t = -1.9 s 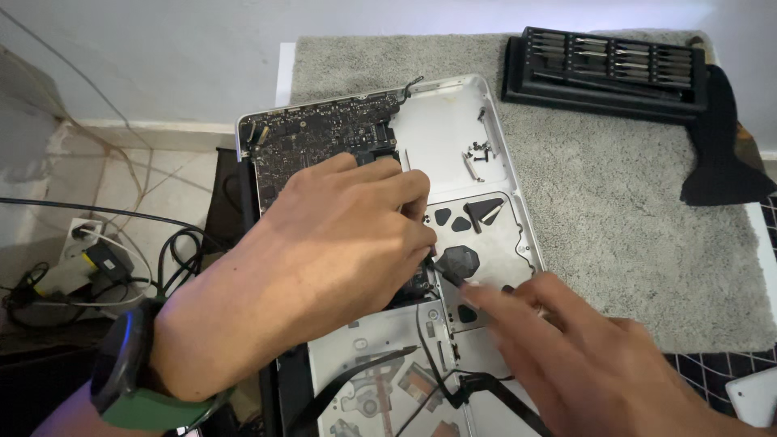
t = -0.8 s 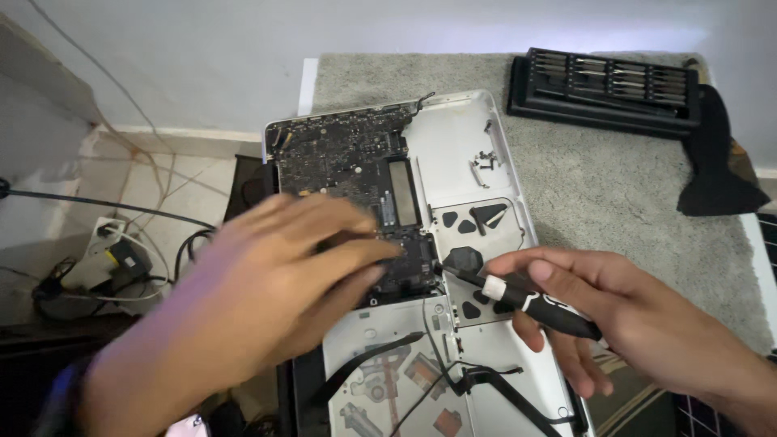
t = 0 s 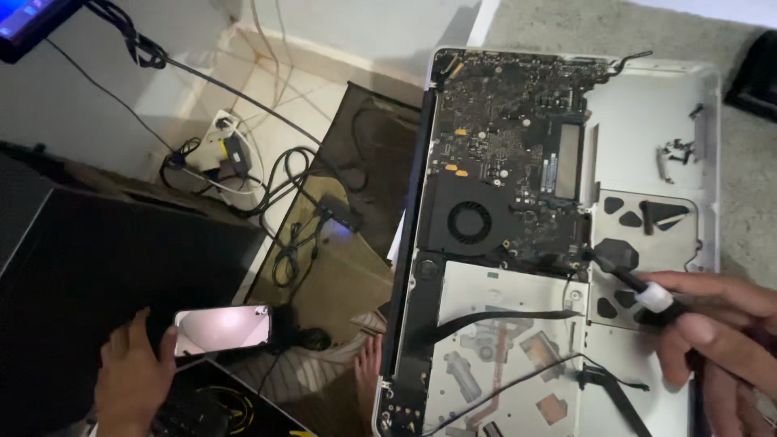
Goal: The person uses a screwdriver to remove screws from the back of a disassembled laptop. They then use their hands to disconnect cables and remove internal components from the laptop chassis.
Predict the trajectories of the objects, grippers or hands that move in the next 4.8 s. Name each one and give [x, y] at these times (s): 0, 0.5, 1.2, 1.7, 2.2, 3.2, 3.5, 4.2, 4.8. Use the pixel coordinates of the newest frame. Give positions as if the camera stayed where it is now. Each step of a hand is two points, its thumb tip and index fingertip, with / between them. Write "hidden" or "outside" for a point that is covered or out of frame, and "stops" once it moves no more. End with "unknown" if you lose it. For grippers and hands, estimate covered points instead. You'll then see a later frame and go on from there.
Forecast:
black and white screwdriver: [677, 312] [676, 315] [679, 317] [682, 321] [723, 287] [607, 253] [605, 252] [637, 242] [711, 219]
left hand: [175, 336]/[145, 310] [172, 324]/[171, 309] [179, 312]/[175, 319] [180, 312]/[170, 313] [368, 232]/[368, 233] [575, 275]/[547, 248] [578, 198]/[565, 223] [598, 234]/[540, 228] [589, 232]/[573, 230]
right hand: [687, 318]/[636, 274] [680, 321]/[639, 276] [683, 336]/[634, 279] [697, 324]/[635, 274] [638, 304]/[646, 237] [607, 263]/[597, 237] [610, 257]/[598, 242] [616, 258]/[595, 222] [645, 232]/[644, 217]

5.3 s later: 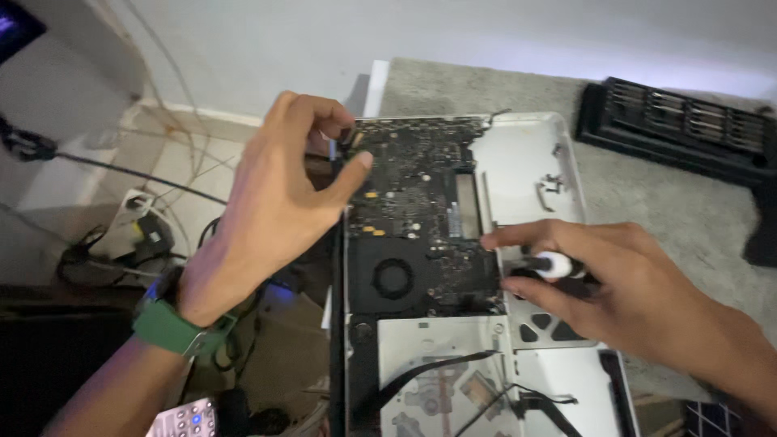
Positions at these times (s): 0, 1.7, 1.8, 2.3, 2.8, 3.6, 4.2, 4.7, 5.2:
black and white screwdriver: [552, 266] [666, 278] stops
opened silver laptop: [467, 285] hidden hidden hidden [448, 255] stops

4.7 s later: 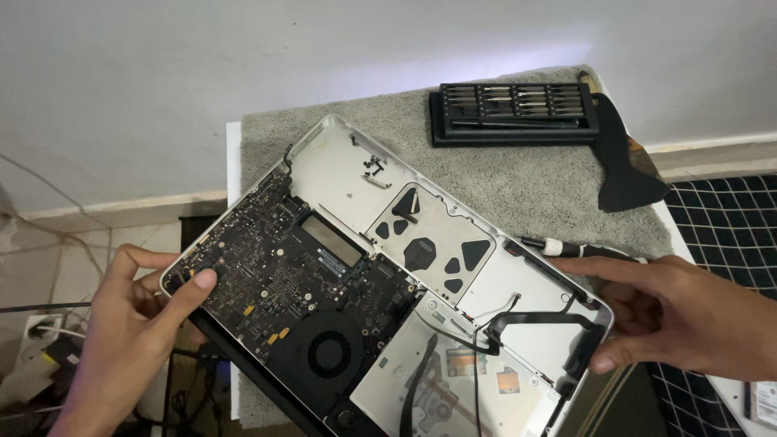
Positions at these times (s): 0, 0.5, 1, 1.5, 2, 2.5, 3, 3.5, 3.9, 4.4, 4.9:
black and white screwdriver: [580, 250] [580, 250] [580, 250] [580, 250] [575, 248] [588, 238] [509, 250] [503, 263] [503, 249] [442, 257] [423, 246]
opened silver laptop: [384, 291] [384, 291] [383, 288] [374, 275] [380, 285] stops
right hand: [601, 371]/[552, 259] [601, 371]/[552, 258] [600, 369]/[553, 256] [589, 363]/[541, 256] [576, 271]/[565, 228] [594, 260]/[575, 225] [520, 269]/[496, 233] [526, 279]/[502, 248] [476, 305]/[462, 216] [435, 279]/[389, 231] [403, 264]/[373, 231]

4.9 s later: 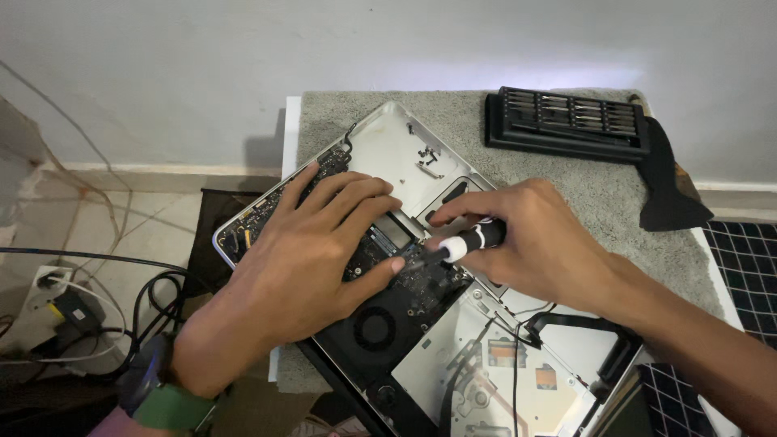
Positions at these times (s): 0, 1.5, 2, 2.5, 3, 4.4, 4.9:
black and white screwdriver: [467, 243] [466, 254] [468, 250] [468, 250] [477, 250] [504, 231] [506, 238]
left hand: [399, 265]/[393, 204] [398, 265]/[395, 205] [398, 259]/[396, 206] [394, 261]/[395, 213] [177, 343]/[149, 377] outside outside
right hand: [454, 256]/[429, 220] [476, 260]/[427, 228] [479, 255]/[430, 227] [477, 256]/[430, 230] [445, 254]/[432, 236] [464, 226]/[461, 214] [454, 240]/[452, 222]

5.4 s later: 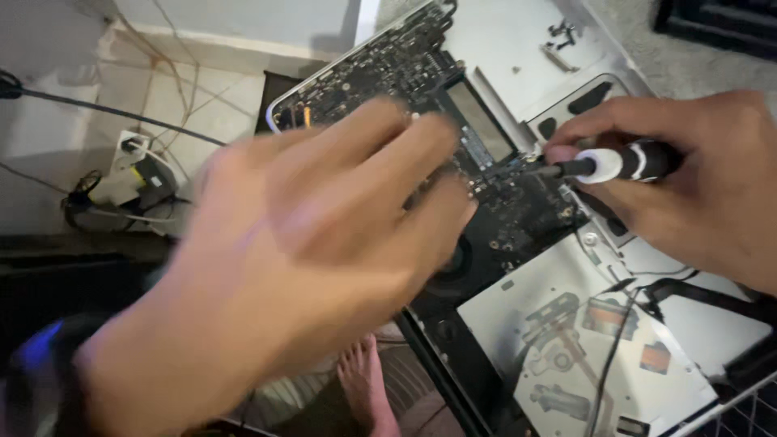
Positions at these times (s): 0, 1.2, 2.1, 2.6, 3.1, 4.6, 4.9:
black and white screwdriver: [617, 164] outside [677, 153] [755, 104] [752, 384] outside outside
opened silver laptop: [516, 200] [516, 200] [516, 200] [516, 200] [506, 211] [553, 219] [548, 218]
left hand: [372, 192]/[350, 197] [566, 150]/[563, 132] [567, 163]/[542, 152] [511, 132]/[536, 83] [360, 37]/[345, 25] [367, 152]/[319, 199] [365, 161]/[307, 197]
right hand: [558, 167]/[563, 154] outside/[707, 105] [640, 187]/[633, 190] [672, 160]/[666, 125] [700, 408]/[679, 360] outside outside

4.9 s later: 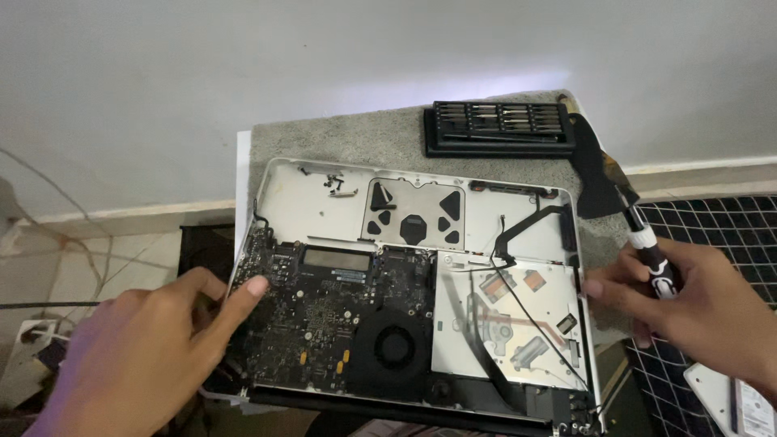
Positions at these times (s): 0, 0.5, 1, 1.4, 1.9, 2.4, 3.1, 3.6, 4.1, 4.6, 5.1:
black and white screwdriver: [649, 251] [687, 232] [690, 235] [635, 217] [610, 269] hidden hidden hidden hidden hidden hidden
black angled ribbon cable: [522, 225] [522, 225] [522, 225] [522, 225] [522, 225] [510, 219] [493, 210] hidden hidden hidden hidden
right hand: [588, 287]/[645, 295] [620, 243]/[666, 266] [606, 248]/[600, 265] [650, 229]/[642, 233] [602, 245]/[607, 214] [480, 290]/[449, 255] [499, 234]/[478, 184] [453, 270]/[418, 257] [427, 282]/[414, 270] [380, 261]/[358, 246] [367, 250]/[348, 235]

